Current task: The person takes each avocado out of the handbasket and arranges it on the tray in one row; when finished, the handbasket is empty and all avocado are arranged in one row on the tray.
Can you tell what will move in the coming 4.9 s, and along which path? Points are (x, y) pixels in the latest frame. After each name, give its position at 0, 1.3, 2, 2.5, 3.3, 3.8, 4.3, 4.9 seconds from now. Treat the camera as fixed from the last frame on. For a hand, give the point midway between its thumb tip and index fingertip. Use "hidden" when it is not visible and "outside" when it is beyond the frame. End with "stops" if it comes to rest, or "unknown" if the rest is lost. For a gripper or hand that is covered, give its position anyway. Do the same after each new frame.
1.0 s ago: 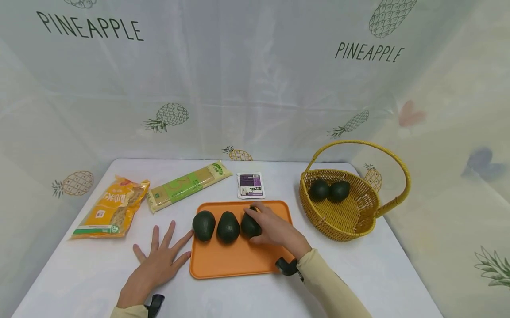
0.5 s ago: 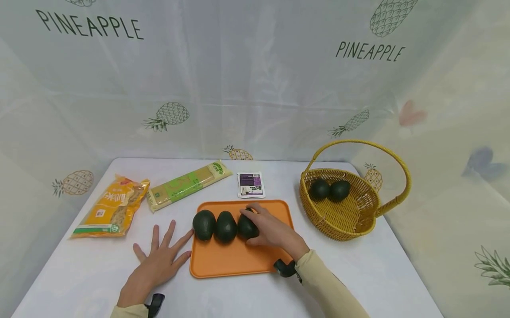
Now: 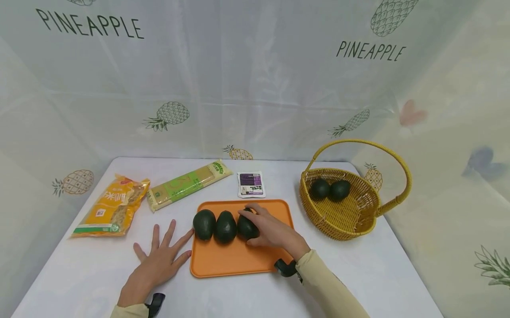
right hand: (242, 231) (246, 228) (258, 219) (269, 214) (288, 203) (298, 195) (308, 189) (318, 184)

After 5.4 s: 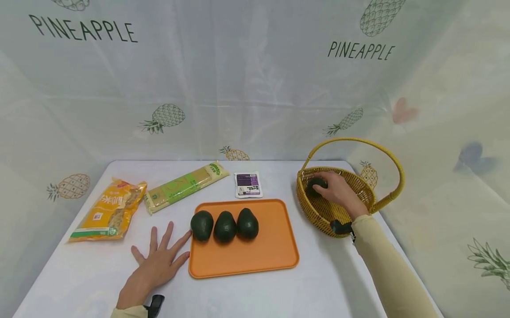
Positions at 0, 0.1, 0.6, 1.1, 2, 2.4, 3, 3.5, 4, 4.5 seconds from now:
dark green avocado: (316, 187) (316, 187) (314, 186) (314, 185) (315, 185) (315, 186) (319, 183) (319, 181) (314, 180) (305, 182)
right hand: (317, 183) (317, 183) (313, 183) (314, 186) (314, 187) (315, 188) (317, 185) (316, 182) (310, 181) (303, 184)

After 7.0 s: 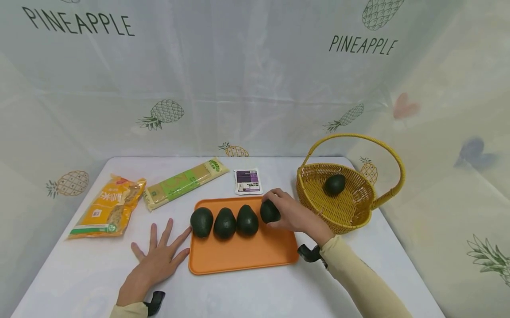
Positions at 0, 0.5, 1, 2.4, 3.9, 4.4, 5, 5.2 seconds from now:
right hand: (265, 216) (264, 225) (261, 227) (259, 225) (276, 201) (286, 195) (299, 191) (303, 190)

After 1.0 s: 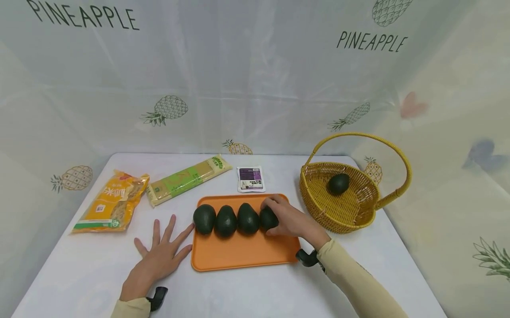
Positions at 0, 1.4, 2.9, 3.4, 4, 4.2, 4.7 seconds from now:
right hand: (264, 225) (262, 223) (279, 200) (290, 194) (303, 190) (307, 189) (318, 184)

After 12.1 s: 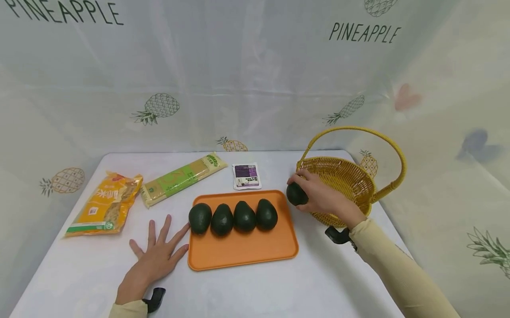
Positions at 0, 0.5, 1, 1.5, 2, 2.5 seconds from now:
dark green avocado: (297, 193) (291, 200) (288, 208) (286, 211) (286, 211) hidden
right hand: (295, 198) (289, 204) (286, 213) stops

